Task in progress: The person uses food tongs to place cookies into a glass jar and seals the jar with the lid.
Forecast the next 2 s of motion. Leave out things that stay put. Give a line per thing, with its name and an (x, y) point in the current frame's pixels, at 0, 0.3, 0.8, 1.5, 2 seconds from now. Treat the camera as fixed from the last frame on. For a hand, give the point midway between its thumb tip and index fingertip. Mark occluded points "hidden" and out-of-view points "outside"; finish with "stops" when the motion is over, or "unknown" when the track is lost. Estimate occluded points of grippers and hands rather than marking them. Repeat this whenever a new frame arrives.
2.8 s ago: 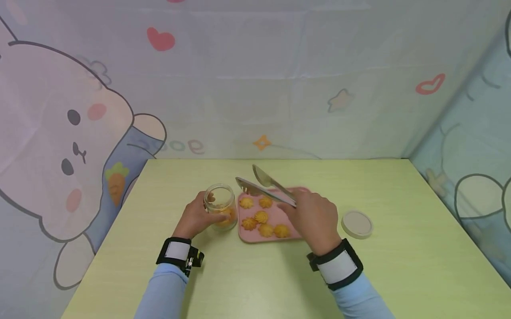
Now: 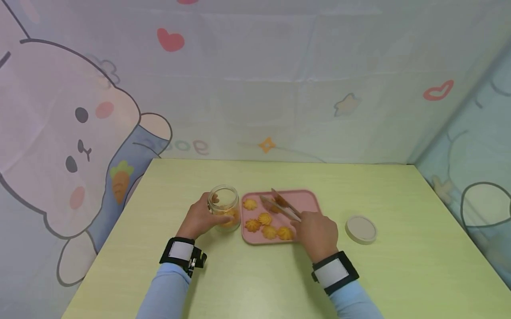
metal food tongs: (283, 206) (286, 207) (289, 207) (287, 199) (272, 189)
golden flower-shaped cookie: (275, 206) (276, 206) (278, 204) (275, 194) (256, 183)
right hand: (300, 221) (303, 221) (306, 219) (305, 215) (288, 201)

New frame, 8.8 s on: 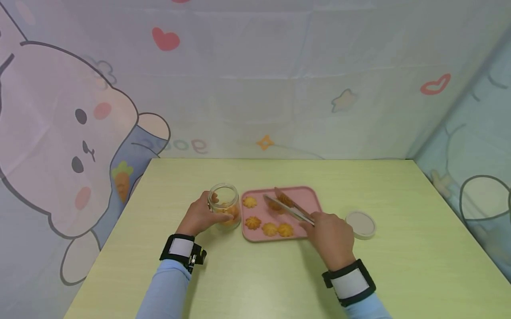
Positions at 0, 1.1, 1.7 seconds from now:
metal food tongs: (291, 207) (280, 185) (251, 179)
golden flower-shaped cookie: (277, 204) (265, 179) (233, 174)
right hand: (308, 220) (297, 196) (276, 197)

